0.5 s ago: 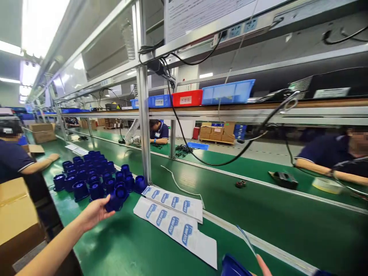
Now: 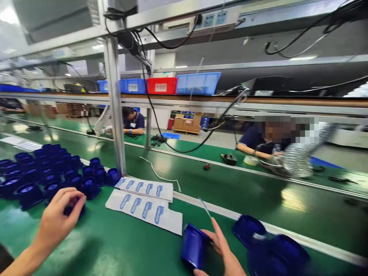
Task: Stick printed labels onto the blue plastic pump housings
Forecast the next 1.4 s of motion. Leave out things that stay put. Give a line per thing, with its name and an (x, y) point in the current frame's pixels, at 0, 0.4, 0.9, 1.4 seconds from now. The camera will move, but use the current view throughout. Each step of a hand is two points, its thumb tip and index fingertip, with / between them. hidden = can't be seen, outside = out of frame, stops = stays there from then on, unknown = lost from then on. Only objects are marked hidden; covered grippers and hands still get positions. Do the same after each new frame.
blue plastic pump housing: (194, 247) (190, 261) (194, 256) (191, 254)
blue and white printed label: (205, 208) (210, 217) (211, 213) (202, 215)
left hand: (87, 198)/(85, 195) outside/(189, 227) outside/(195, 233) (194, 274)/(194, 237)
right hand: (200, 264)/(212, 221) outside/(214, 227) (206, 259)/(220, 224) (183, 271)/(208, 225)

